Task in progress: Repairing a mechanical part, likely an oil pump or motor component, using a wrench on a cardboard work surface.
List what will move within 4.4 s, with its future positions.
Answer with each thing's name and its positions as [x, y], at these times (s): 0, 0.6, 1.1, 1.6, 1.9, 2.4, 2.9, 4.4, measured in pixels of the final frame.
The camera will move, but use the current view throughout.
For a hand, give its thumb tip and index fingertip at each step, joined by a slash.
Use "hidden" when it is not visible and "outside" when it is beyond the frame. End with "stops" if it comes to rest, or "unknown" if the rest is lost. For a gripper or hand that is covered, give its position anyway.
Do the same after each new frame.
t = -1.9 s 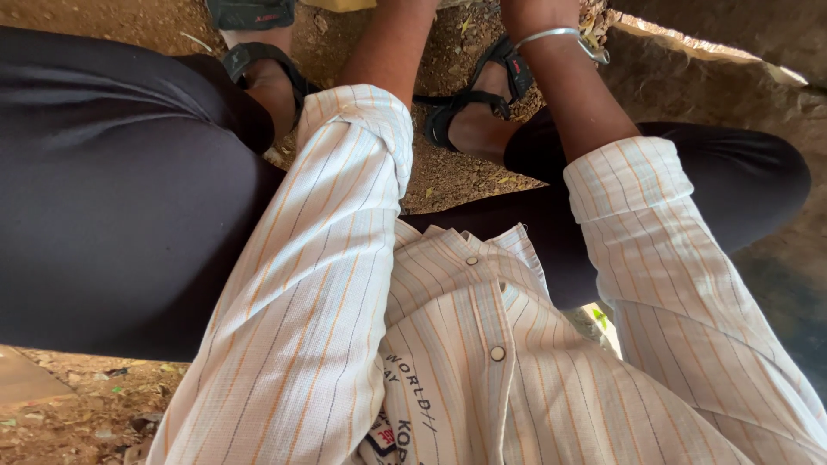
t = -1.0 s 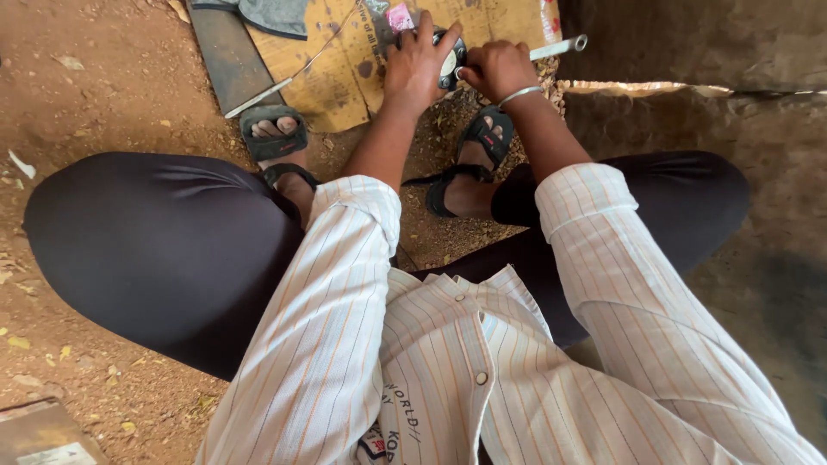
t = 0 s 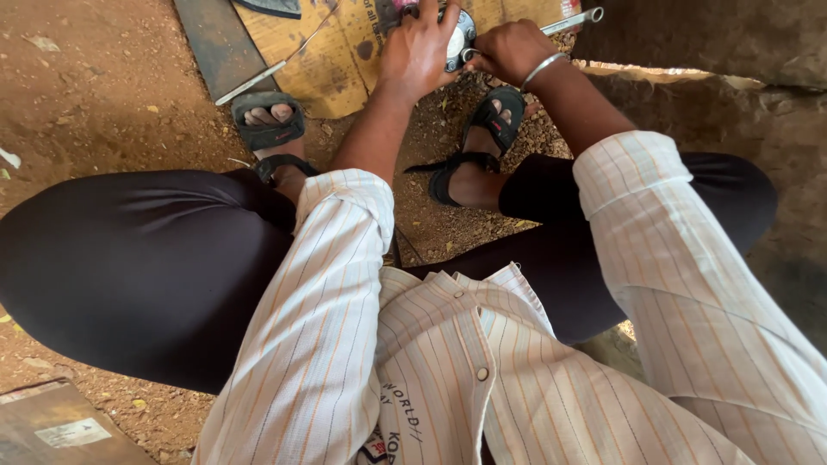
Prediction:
silver ring wrench: [535, 34] [533, 55] outside [543, 1] outside [496, 90] [547, 14] [504, 75]
right hand: [467, 68]/[492, 56] [461, 48]/[483, 48] [483, 28]/[502, 25] [476, 35]/[501, 33] [476, 26]/[498, 25] [475, 22]/[477, 57] [476, 30]/[500, 34] [490, 72]/[505, 87]

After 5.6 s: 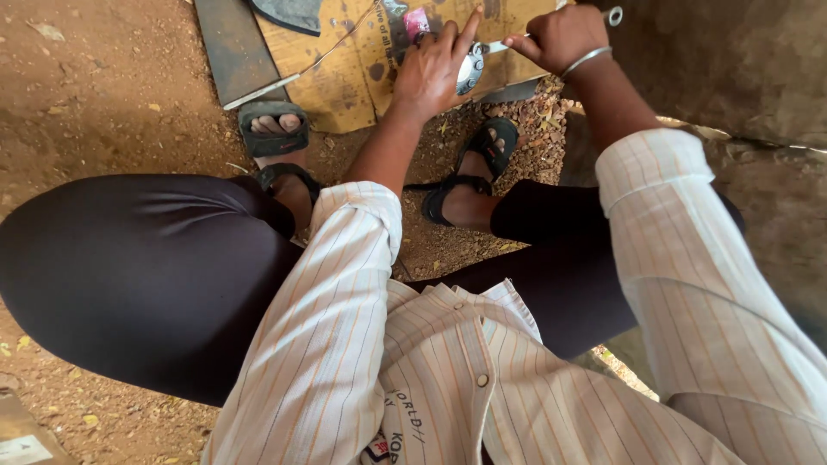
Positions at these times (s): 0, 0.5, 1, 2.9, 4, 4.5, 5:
silver ring wrench: [545, 34] [520, 23] [523, 47] hidden [533, 62] [530, 71] [529, 70]
left hand: [439, 75]/[474, 11] [463, 96]/[471, 6] [469, 97]/[460, 10] [466, 95]/[467, 19] [464, 94]/[466, 31] [467, 92]/[469, 33] [467, 90]/[462, 37]
right hand: [508, 44]/[543, 46] [508, 29]/[539, 13] [500, 52]/[523, 57] unknown

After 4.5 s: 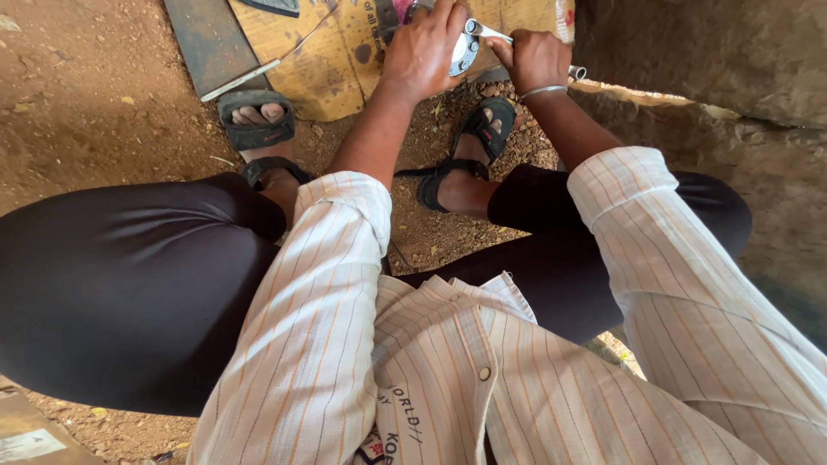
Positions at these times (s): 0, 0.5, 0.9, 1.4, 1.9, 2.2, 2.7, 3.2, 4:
silver ring wrench: [523, 48] [523, 47] [535, 30] [511, 63] [505, 89] [522, 60] [522, 66] [512, 92] [523, 71]
left hand: [457, 72]/[457, 7] [458, 69]/[451, 12] [465, 77]/outside [421, 80]/[474, 18] [447, 83]/[444, 3] [452, 86]/[443, 2] [452, 82]/outside [449, 82]/[443, 2] [454, 93]/[469, 3]
right hand: [485, 41]/[516, 50] [485, 36]/[515, 49] [488, 31]/[522, 42] [502, 40]/[507, 73] [478, 69]/[493, 90] [480, 61]/[515, 70] [471, 64]/[492, 65] [467, 61]/[484, 79] [466, 72]/[487, 72]

